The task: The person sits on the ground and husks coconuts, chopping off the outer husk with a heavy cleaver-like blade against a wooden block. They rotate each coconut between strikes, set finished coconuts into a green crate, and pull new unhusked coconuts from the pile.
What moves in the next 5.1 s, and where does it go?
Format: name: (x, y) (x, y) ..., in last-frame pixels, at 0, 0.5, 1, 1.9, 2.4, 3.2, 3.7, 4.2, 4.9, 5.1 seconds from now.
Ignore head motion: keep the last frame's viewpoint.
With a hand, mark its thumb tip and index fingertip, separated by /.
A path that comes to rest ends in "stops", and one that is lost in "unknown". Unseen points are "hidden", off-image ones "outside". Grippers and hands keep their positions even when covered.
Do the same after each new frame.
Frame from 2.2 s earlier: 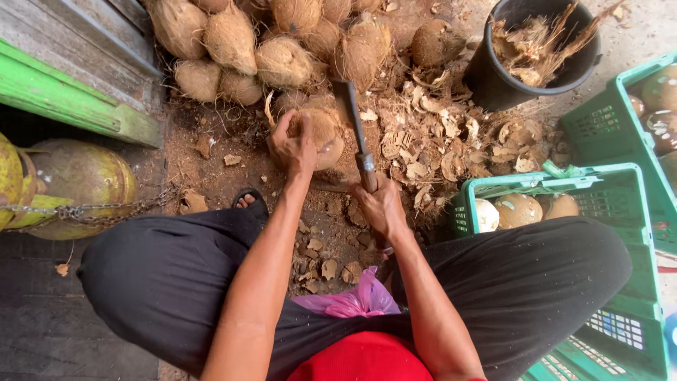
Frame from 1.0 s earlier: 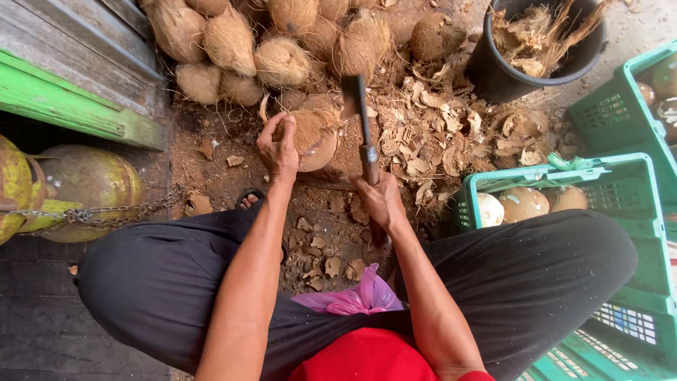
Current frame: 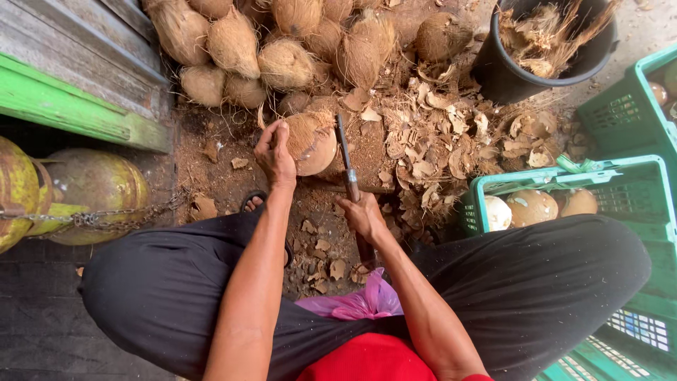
cleaver with wooden handle: (349, 169) (352, 171) (359, 160) (363, 154) (368, 149) (369, 153) (362, 160) (373, 155) (388, 137) (371, 157)
partly shelled brown coconut: (306, 145) (308, 146) (300, 139) (314, 127) (317, 128) stops
left hand: (280, 124)/(283, 119) (283, 125)/(282, 120) (279, 113)/(280, 120) (312, 88)/(310, 107) (312, 89)/(310, 108) (302, 102)/(304, 112) (300, 103)/(304, 112) (300, 99)/(303, 112) (310, 97)/(311, 111) (311, 94)/(313, 101)
right hand: (338, 196)/(349, 206) (342, 202)/(346, 207) (351, 191)/(352, 192) (353, 179)/(363, 195) (354, 171)/(369, 191) (356, 175)/(362, 193) (356, 187)/(358, 195) (359, 174)/(363, 190) (369, 170)/(376, 184) (358, 175)/(362, 191)

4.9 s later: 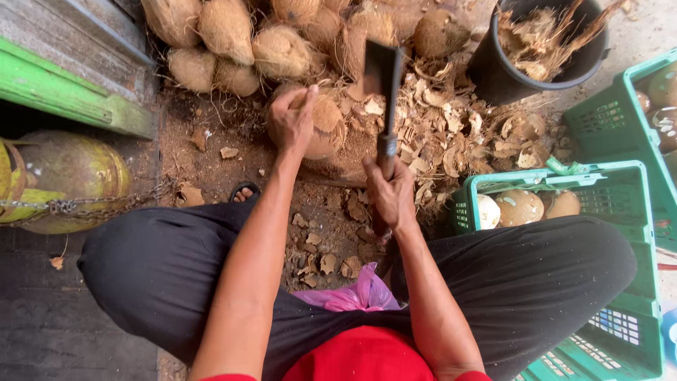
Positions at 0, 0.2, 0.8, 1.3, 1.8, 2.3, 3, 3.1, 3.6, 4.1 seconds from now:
cleaver with wooden handle: (387, 133) (370, 153) (382, 140) (384, 137) (365, 154) (353, 148) (367, 149) (360, 156) (364, 155) (364, 150)
left hand: (308, 89)/(308, 103) (309, 86)/(310, 94) (304, 88)/(306, 94) (303, 88)/(304, 98) (301, 88)/(303, 97) (305, 84)/(307, 91) (301, 95)/(305, 94) (295, 99)/(298, 95) (317, 119)/(305, 99) (309, 105)/(305, 102)
right hand: (367, 167)/(373, 181) (356, 171)/(360, 187) (359, 165)/(367, 184) (357, 166)/(363, 187) (351, 167)/(356, 183) (348, 171)/(357, 186) (347, 181)/(355, 190) (347, 180)/(357, 189) (352, 183)/(350, 187) (353, 174)/(351, 185)

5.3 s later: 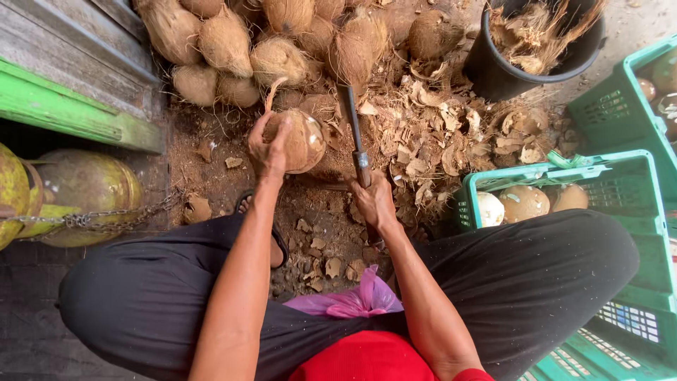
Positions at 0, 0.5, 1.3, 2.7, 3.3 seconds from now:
cleaver with wooden handle: (359, 151) (361, 162) (379, 156) (352, 165) (365, 150)
partly shelled brown coconut: (294, 142) (305, 149) (310, 150) (304, 148) (301, 145)
left hand: (285, 123)/(273, 114) (311, 138)/(285, 127) (319, 146)/(294, 122) (307, 134)/(285, 123) (293, 124)/(272, 115)
right hand: (350, 179)/(353, 186) (348, 180)/(358, 196) (355, 183)/(360, 196) (346, 182)/(350, 198) (357, 177)/(368, 192)

